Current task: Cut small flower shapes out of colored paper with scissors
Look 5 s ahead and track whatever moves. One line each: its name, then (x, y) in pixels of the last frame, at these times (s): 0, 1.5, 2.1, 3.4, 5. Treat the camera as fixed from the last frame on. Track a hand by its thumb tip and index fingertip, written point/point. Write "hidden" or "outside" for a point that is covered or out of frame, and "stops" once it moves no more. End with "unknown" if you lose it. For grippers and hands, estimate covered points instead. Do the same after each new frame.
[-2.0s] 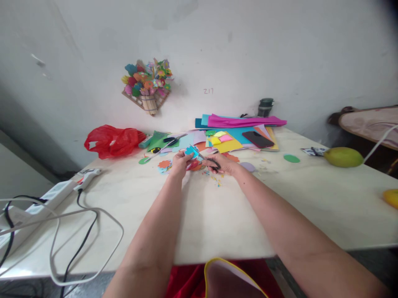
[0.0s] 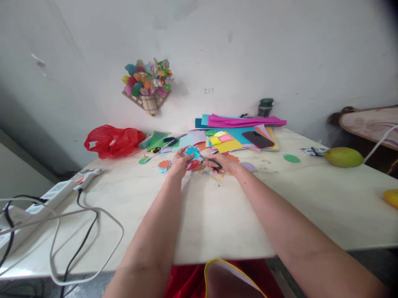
left hand: (196, 154)/(189, 147) (199, 154)/(194, 153) stops

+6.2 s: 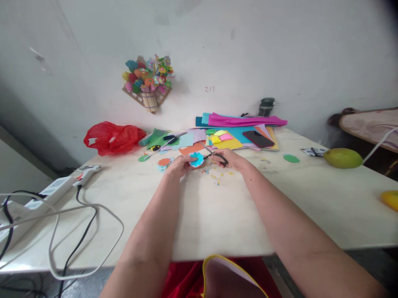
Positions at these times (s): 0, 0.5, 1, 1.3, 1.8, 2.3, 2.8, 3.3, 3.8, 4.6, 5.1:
black-handled scissors: (214, 154) (212, 153) (211, 153) (211, 147) (211, 147) (210, 147) (205, 152) (201, 158) stops
blue paper flower: (197, 159) (202, 164) (202, 163) (201, 158) (201, 155) (193, 150) (189, 148) stops
left hand: (197, 159)/(193, 156) (206, 165)/(199, 164) (207, 163)/(201, 163) (204, 159)/(200, 157) (203, 157)/(199, 157) (197, 151)/(192, 152) (192, 147)/(187, 150) stops
right hand: (206, 159)/(213, 160) (203, 161)/(205, 153) (203, 160)/(205, 152) (203, 154)/(207, 149) (201, 153)/(207, 150) (200, 150)/(207, 153) (194, 156)/(203, 159) (191, 156)/(199, 163) stops

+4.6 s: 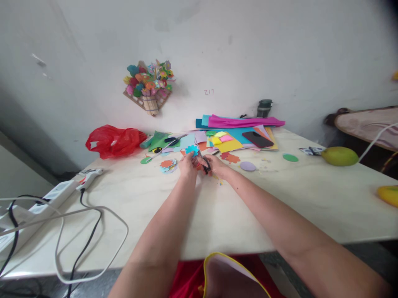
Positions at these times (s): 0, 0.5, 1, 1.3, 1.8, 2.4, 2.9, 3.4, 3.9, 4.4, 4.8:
right hand: (194, 159)/(200, 164) (194, 158)/(200, 163) (194, 158)/(200, 164) (193, 159)/(200, 163) (193, 159)/(201, 163) (193, 160)/(201, 163) (194, 162)/(202, 163) (196, 163)/(206, 164) (198, 163)/(207, 164) (199, 164)/(209, 165) (201, 164)/(210, 165)

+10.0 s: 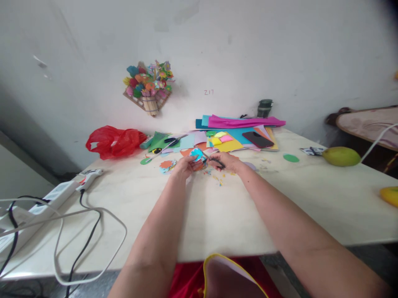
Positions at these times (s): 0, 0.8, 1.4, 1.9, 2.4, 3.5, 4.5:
left hand: (198, 157)/(195, 154) (201, 155)/(197, 154) (202, 156)/(198, 155) (204, 154)/(200, 154) (204, 152)/(200, 153) (202, 154)/(198, 154) (200, 160)/(196, 158)

